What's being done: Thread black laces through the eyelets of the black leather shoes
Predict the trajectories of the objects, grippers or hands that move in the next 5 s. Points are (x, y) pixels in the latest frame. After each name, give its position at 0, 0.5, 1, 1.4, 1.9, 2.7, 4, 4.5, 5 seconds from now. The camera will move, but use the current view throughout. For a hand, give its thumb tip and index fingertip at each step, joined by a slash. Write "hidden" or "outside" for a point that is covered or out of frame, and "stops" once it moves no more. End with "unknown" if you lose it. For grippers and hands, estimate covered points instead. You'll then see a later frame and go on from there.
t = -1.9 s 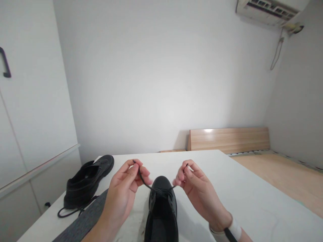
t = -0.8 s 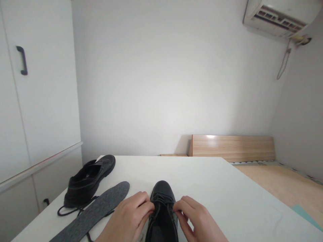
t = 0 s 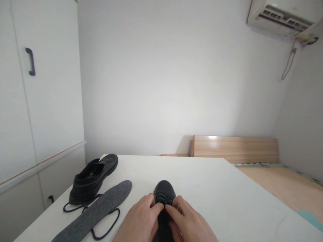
black shoelace: (164, 200) (172, 200) (171, 192) (171, 186) (168, 190) (166, 188) (165, 187) (166, 192) (169, 192)
left hand: (152, 212)/(164, 214) (165, 191)/(166, 195) (173, 201)/(175, 198) (171, 189)/(173, 195) (167, 199)/(170, 202) (159, 197)/(157, 200) (168, 192)/(170, 202) (161, 199)/(167, 199) (160, 197)/(168, 203)
right hand: (178, 223)/(164, 213) (179, 187)/(176, 195) (173, 181)/(173, 184) (175, 172)/(174, 174) (173, 176)/(169, 182) (170, 182)/(170, 183) (167, 194)/(165, 190) (168, 197)/(170, 203) (165, 190)/(162, 195)

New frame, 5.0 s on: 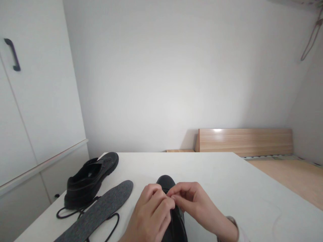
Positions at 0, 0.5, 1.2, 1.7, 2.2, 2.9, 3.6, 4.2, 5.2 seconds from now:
black leather shoe: (175, 215) (175, 215) (168, 213) (233, 196) (236, 195) (242, 193) stops
black shoelace: (172, 205) (170, 200) (234, 178) stops
black leather shoe: (90, 180) (90, 180) (90, 180) (93, 176) (89, 168) (163, 201) (177, 218) (176, 203) (165, 208)
gray insole: (97, 211) (97, 211) (97, 211) (97, 211) (97, 211) (97, 211) (97, 211) (123, 158) (190, 224)
left hand: (163, 204)/(173, 211) (165, 204)/(170, 210) (151, 189)/(154, 195) (82, 191)/(86, 175) (86, 176)/(90, 174) (182, 225)/(182, 239) (172, 210)/(168, 185) (166, 208)/(168, 198) (158, 187)/(161, 194)
right hand: (168, 196)/(166, 201) (173, 200)/(174, 202) (182, 223)/(173, 198) (245, 189)/(240, 190) unknown

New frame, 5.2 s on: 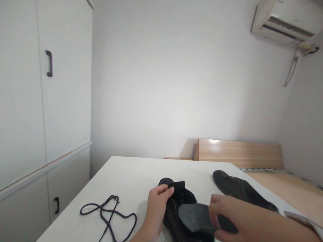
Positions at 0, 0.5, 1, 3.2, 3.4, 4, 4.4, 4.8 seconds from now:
black leather shoe: (178, 208) (175, 213) (174, 215) (174, 206) stops
black shoelace: (108, 213) (108, 213) (108, 213) (107, 207) (117, 195) (172, 175) (172, 188) (181, 185)
right hand: (221, 232)/(216, 234) (183, 206)/(180, 201) (181, 208)/(176, 208) (114, 197)/(115, 196) (129, 174)/(128, 174) (231, 161)/(231, 163) (229, 166)/(227, 165) (193, 190)/(194, 195)

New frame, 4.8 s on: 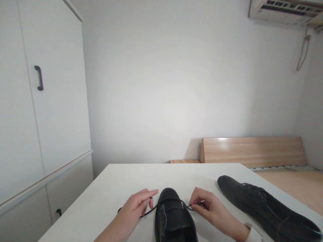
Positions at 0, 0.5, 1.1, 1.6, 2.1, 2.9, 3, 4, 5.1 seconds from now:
left hand: (153, 196)/(159, 196) (159, 211)/(159, 216) (160, 208)/(159, 216) (159, 208)/(161, 216) (159, 209)/(165, 211) (156, 212)/(166, 214) stops
right hand: (190, 203)/(192, 209) (188, 205)/(191, 211) (189, 207)/(192, 213) (190, 208)/(193, 216) (191, 208)/(190, 216) (193, 210)/(183, 215) (192, 209)/(184, 216) (189, 207)/(186, 215) (188, 206)/(183, 213)

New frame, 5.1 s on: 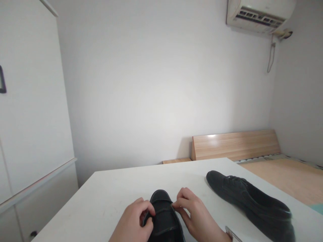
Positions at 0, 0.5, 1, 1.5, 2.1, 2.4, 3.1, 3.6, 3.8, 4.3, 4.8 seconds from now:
black leather shoe: (165, 218) (164, 216) (165, 224) (165, 232) outside outside (164, 223) (161, 232) (160, 235) (163, 238) (157, 235)
black shoelace: (163, 200) (163, 203) (165, 205) (164, 206) (154, 202) (154, 210) (149, 201) (130, 198) (135, 192) (115, 201) (156, 198)
left hand: (147, 219)/(154, 219) (151, 213)/(156, 215) (161, 204)/(167, 211) (159, 209)/(163, 207) (154, 199)/(149, 198) (156, 202)/(150, 196) (149, 205)/(143, 218) (153, 197)/(154, 204) (150, 202)/(164, 208) (163, 231)/(160, 209) (158, 219)/(161, 197)
right hand: (178, 206)/(172, 214) (173, 215)/(167, 213) (179, 209)/(169, 210) (175, 197)/(167, 201) (149, 200)/(154, 193) (146, 207)/(152, 204) (149, 178)/(154, 180) (138, 139)/(143, 141) (143, 131)/(149, 134) (125, 132)/(132, 137) (177, 137)/(181, 141)

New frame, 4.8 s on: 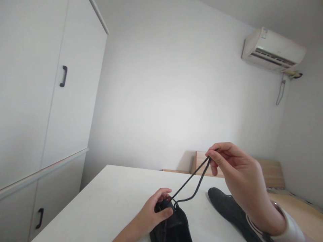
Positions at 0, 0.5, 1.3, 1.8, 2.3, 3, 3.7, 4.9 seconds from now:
black leather shoe: (171, 224) (171, 226) (168, 226) (167, 225) (167, 225) (168, 229) (170, 229) (187, 223)
black shoelace: (191, 186) (190, 197) (184, 201) (182, 198) (185, 193) (187, 187) (196, 183) (200, 176)
left hand: (173, 212)/(172, 196) (174, 203)/(174, 209) (154, 217)/(153, 215) (151, 209)/(153, 199) (157, 204)/(159, 200) (174, 224)/(174, 209) (167, 216)/(170, 205) (199, 147)/(194, 164)
right hand: (208, 150)/(209, 153) (195, 154)/(197, 157) (187, 158)/(190, 160) (190, 158)/(192, 160) (200, 159)/(201, 160) (205, 151)/(205, 151) (230, 139)/(230, 145) (205, 142)/(201, 141)

